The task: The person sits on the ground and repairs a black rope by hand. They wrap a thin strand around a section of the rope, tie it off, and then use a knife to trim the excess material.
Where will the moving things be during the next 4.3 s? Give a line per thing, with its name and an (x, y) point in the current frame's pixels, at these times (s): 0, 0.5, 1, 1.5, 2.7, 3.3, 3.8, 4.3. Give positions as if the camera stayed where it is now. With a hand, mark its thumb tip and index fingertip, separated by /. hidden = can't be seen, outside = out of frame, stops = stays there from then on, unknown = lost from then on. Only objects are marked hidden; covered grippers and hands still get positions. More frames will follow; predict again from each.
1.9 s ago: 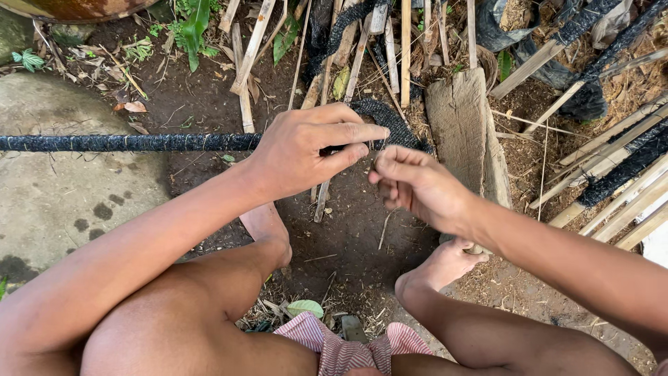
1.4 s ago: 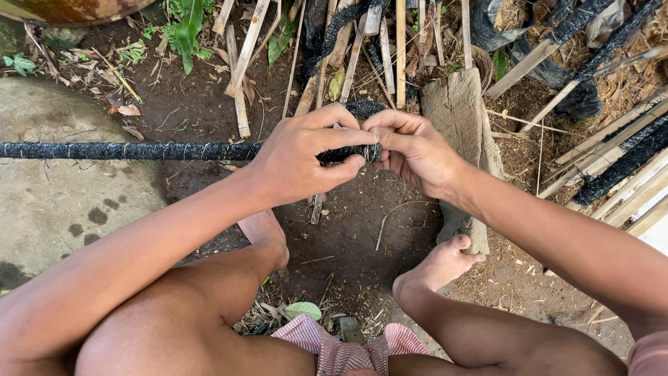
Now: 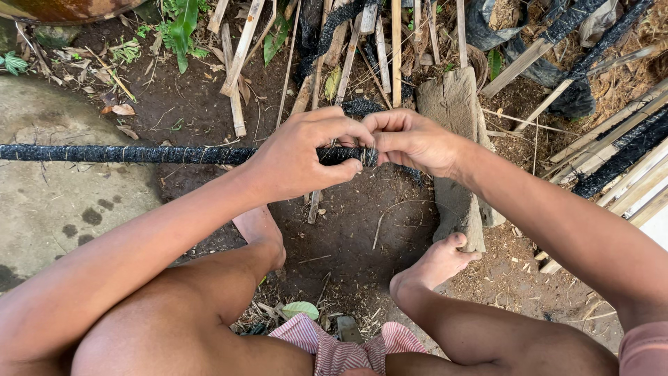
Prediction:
thin tan strand: (368, 154) (368, 145) (369, 142) (368, 142) (356, 154) (355, 160) stops
left hand: (357, 167)/(364, 142) (355, 164)/(364, 137) (353, 161)/(373, 131) (357, 155)/(357, 130) (352, 148)/(347, 153) (353, 151)/(352, 156) (353, 154)/(349, 162) (350, 158)/(349, 160)
right hand: (367, 143)/(360, 144) (366, 137)/(361, 137) (371, 134)/(365, 132) (370, 131)/(368, 132) (368, 146)/(364, 144) (365, 152)/(361, 149) (366, 154)/(359, 150) (363, 157)/(362, 152)

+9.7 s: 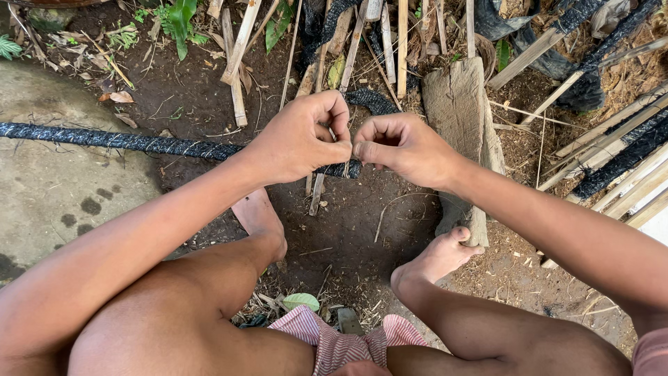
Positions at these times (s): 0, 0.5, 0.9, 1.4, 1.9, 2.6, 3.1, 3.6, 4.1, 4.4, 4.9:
black mesh-wrapped stick: (179, 147) (177, 147) (179, 147) (179, 146) (181, 145) (178, 143) (177, 141) (183, 126) stops
thin tan strand: (349, 161) (348, 160) (348, 159) (346, 158) (347, 156) (349, 155) (351, 150) (354, 146) (349, 133) (348, 139) (357, 144)
left hand: (349, 150)/(339, 135) (339, 152)/(345, 136) (348, 151)/(349, 131) (347, 144)/(347, 125) (345, 135)/(348, 116) (341, 144)/(350, 111) (339, 169)/(350, 136) (346, 154)/(347, 138) (348, 143)/(356, 128) (335, 146)/(349, 128) (344, 144)/(358, 124)
right hand: (357, 156)/(359, 157) (363, 152)/(367, 152) (356, 151)/(363, 150) (357, 145)/(360, 149) (356, 139)/(352, 146) (360, 143)/(358, 143) (366, 133)/(364, 136) (373, 117)/(377, 124) (358, 142)/(348, 144) (360, 157)/(347, 163) (368, 165)/(357, 172)

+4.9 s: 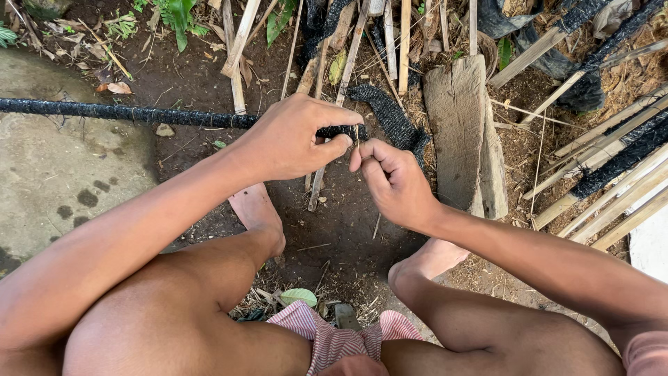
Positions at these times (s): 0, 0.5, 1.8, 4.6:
black mesh-wrapped stick: (179, 117) (182, 120) (184, 140) hidden
thin tan strand: (357, 140) (356, 138) (371, 160) hidden
left hand: (345, 140)/(359, 120) (347, 146)/(362, 129) (363, 169)/(377, 147) (290, 76)/(284, 75)
right hand: (367, 161)/(356, 168) (366, 164)/(354, 174) (390, 183)/(384, 182) unknown

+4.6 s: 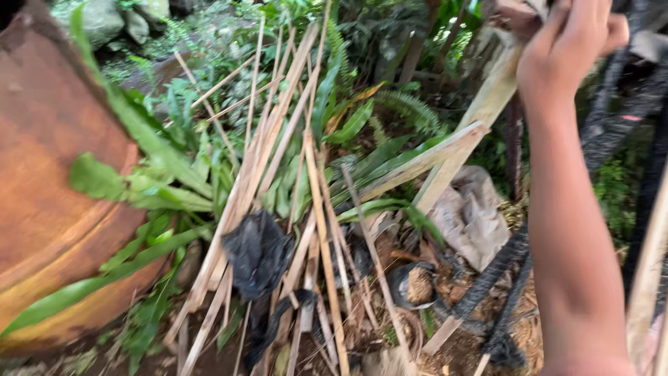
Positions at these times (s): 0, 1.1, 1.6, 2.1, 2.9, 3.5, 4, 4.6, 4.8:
left hand: (238, 375)/(233, 373) outside outside outside outside outside outside outside outside
right hand: (567, 9)/(561, 1) outside outside outside outside outside outside outside outside

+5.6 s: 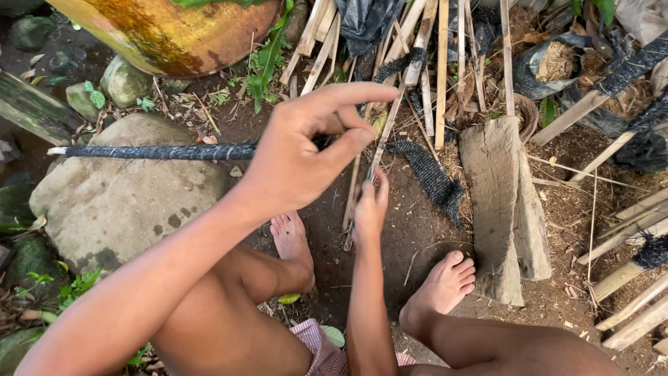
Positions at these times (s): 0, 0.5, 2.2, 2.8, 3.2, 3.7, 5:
black mesh-wrapped stick: (204, 153) (204, 158) (297, 84) (377, 89) (404, 85) (391, 105) (300, 110)
black-handled knife: (369, 180) (388, 180) (507, 134) (524, 46) (531, 71) (416, 107) (326, 177)
left hand: (363, 140)/(382, 100) (369, 157)/(384, 93) (263, 134)/(249, 127) (267, 159)/(261, 150) (246, 179)/(229, 130) (270, 193)/(270, 187) (271, 210)/(251, 184)
right hand: (371, 183)/(380, 164) (365, 185)/(357, 168) (530, 76)/(508, 67) (510, 6)/outside (526, 34)/(517, 38) (390, 94)/(395, 94) (328, 184)/(322, 179)

